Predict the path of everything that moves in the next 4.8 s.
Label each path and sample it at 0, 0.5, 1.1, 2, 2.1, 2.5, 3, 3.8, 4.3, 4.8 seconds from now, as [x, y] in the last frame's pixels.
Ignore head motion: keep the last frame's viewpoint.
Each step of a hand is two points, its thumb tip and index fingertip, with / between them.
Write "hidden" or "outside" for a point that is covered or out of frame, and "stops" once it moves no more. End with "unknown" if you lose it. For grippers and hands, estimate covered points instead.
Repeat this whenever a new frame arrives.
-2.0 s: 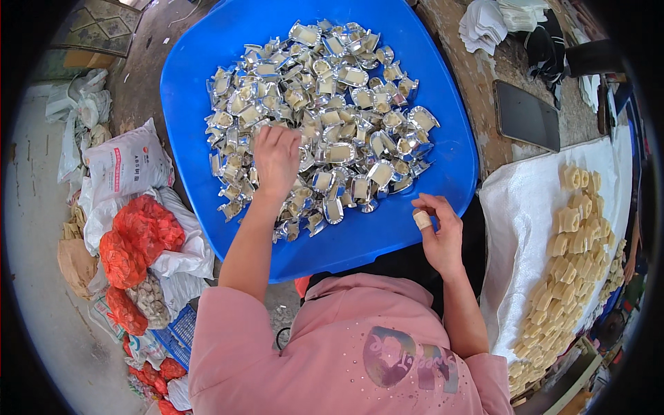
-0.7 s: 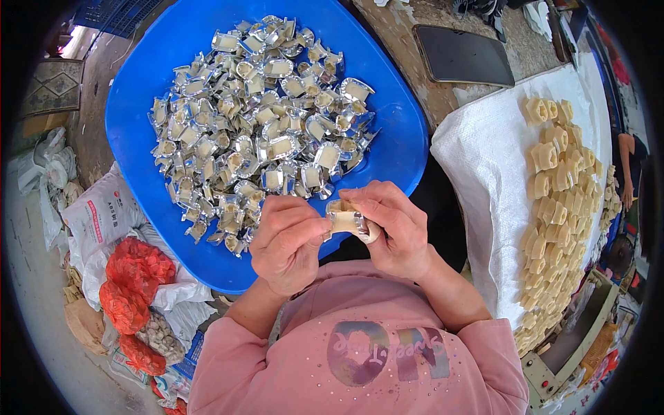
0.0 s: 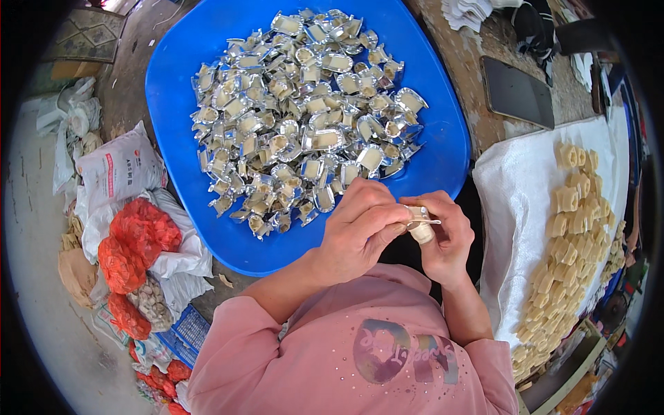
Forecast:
silver and cream plastic part: [418, 217] [417, 210] [409, 194] hidden hidden hidden hidden hidden hidden hidden
silver and cream plastic part: hidden hidden hidden [306, 147] [320, 156] [392, 202] [390, 209] [408, 199] [406, 197] [408, 179]
left hand: [409, 227]/[409, 214] [401, 213]/[401, 204] [391, 199]/[395, 185] [313, 163]/[303, 128] [324, 171]/[314, 134] [380, 222]/[372, 183] [375, 211]/[376, 208] [394, 205]/[395, 196] [391, 198]/[390, 191] [323, 142]/[322, 117]
right hand: [412, 219]/[413, 204] [410, 219]/[415, 199] [403, 203]/[406, 183] [413, 188]/[416, 163] [408, 192]/[409, 168] [399, 204]/[403, 187] [398, 209]/[400, 199] [399, 210]/[409, 195] [395, 210]/[406, 194] [407, 190]/[410, 166]

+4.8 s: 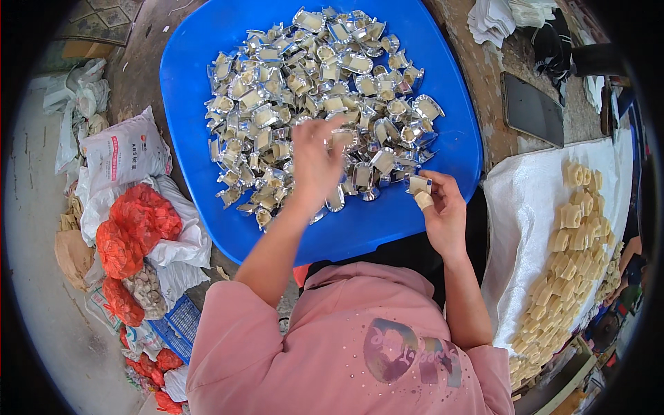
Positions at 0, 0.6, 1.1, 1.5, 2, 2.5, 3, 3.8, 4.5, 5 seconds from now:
silver and cream plastic part: hidden [309, 105] [357, 155] [402, 191] [391, 195] [400, 179] hidden hidden hidden hidden
silver and cream plastic part: hidden hidden hidden hidden hidden hidden hidden hidden [428, 195] [442, 204]
left hand: [338, 142]/[340, 116] [310, 115]/[308, 98] [339, 161]/[351, 137] [383, 203]/[392, 175] [375, 194]/[387, 178] [320, 112]/[319, 94] [315, 107]/[317, 97] [334, 97]/[323, 88] [415, 206]/[421, 191] [427, 204]/[427, 197]
right hand: [418, 196]/[422, 173] [435, 185]/[444, 156] [406, 196]/[407, 181] [409, 206]/[418, 196] [399, 205]/[400, 185] [406, 199]/[408, 180] [399, 202]/[402, 184] [397, 205]/[400, 188] [433, 204]/[441, 191] [439, 213]/[448, 193]

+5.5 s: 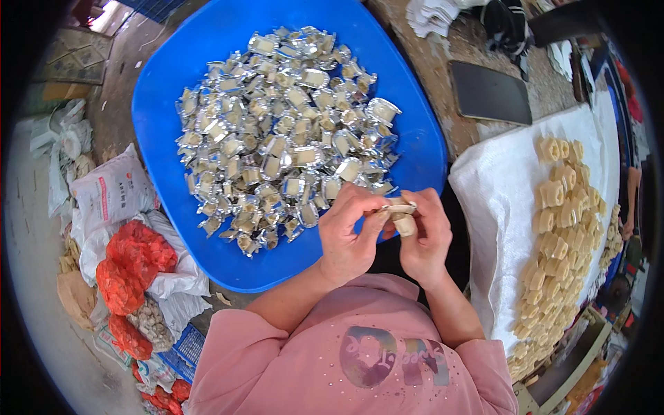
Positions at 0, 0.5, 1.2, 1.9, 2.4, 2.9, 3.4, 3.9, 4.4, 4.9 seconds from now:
silver and cream plastic part: [397, 206] [387, 194] [396, 174] stops
silver and cream plastic part: hidden hidden hidden [380, 185] [395, 205] [402, 214] [390, 211] [384, 213] [380, 191] [366, 200]
left hand: [387, 210]/[385, 200] [339, 186]/[335, 154] [267, 108]/[272, 96] [377, 191]/[375, 175] [381, 204]/[380, 195] [393, 214]/[392, 203] [379, 222]/[371, 193] [376, 215]/[371, 210] [272, 133]/[280, 117] [259, 117]/[264, 104]
right hand: [398, 215]/[400, 194] [401, 202]/[398, 188] [402, 202]/[403, 181] [382, 194]/[384, 178] [395, 214]/[399, 200] [399, 219]/[401, 204] [392, 218]/[402, 209] [387, 225]/[392, 216] [399, 205]/[391, 187] [392, 207]/[391, 189]

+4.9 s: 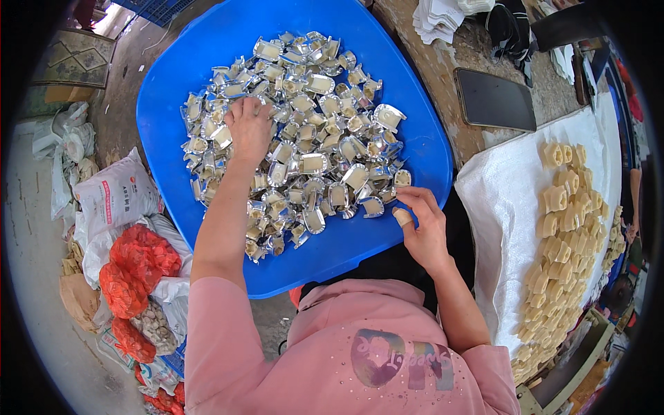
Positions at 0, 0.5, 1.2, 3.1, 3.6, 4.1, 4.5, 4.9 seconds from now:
silver and cream plastic part: hidden hidden [325, 137] [399, 229] [400, 226] [403, 182] hidden hidden
left hand: [265, 123]/[269, 110] [262, 125]/[270, 109] [303, 143]/[314, 128] [379, 231]/[389, 229] [390, 231]/[389, 226] [317, 182]/[320, 164] [358, 94]/[351, 77] [356, 84]/[343, 84]
right hand: [398, 213]/[397, 196] [398, 214]/[396, 199] [398, 208]/[400, 192] [403, 231]/[401, 211] [403, 214]/[394, 204] [406, 199]/[410, 172] [394, 189]/[405, 147] [381, 192]/[395, 148]

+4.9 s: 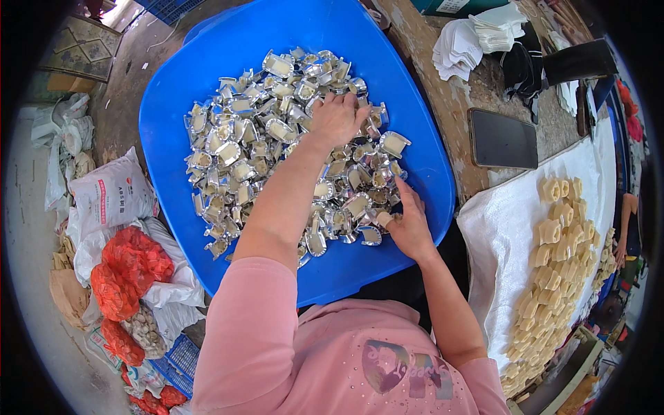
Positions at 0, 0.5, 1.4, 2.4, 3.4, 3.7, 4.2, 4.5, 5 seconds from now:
pile of silver and cream plastic parts: [293, 153] [290, 157] [286, 161] [287, 165] stops
left hand: [364, 108]/[351, 105] [353, 123]/[335, 130] [342, 184]/[328, 156] [269, 222]/[263, 190] [316, 232]/[320, 219] [297, 206]/[291, 195] [318, 167]/[317, 149] [329, 209]/[340, 193] [323, 171]/[332, 156]
right hand: [383, 218]/[399, 176] [381, 206]/[404, 167] [365, 202]/[391, 158] [364, 234]/[365, 200] [397, 211]/[399, 182] [393, 211]/[394, 186] [394, 212]/[395, 187] [393, 212]/[393, 188] [387, 234]/[376, 208]

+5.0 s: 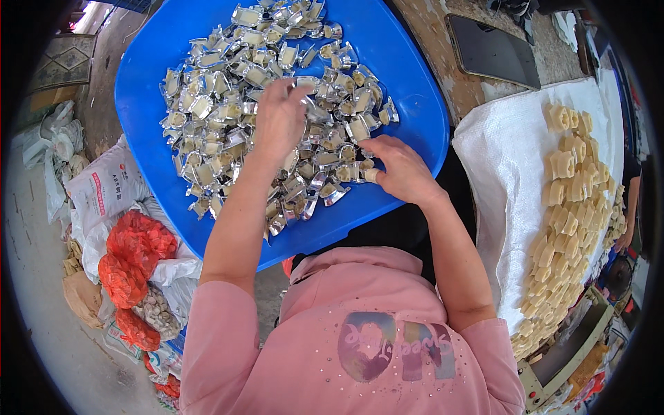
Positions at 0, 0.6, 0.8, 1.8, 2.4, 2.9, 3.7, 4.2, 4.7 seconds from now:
left hand: [302, 110]/[309, 93] [310, 195]/[319, 173] [312, 213]/[320, 179] [282, 173]/[292, 152] [294, 190]/[303, 163] [254, 145]/[246, 118] [341, 121]/[336, 97] [318, 130]/[326, 103] [326, 124]/[309, 111]
right hand: [379, 170]/[363, 143] [380, 169]/[361, 154] [381, 167]/[363, 150] [374, 164]/[360, 151] [384, 131]/[374, 112] [383, 128]/[376, 109] [381, 134]/[390, 102] [375, 138]/[389, 104] [370, 129]/[382, 97]

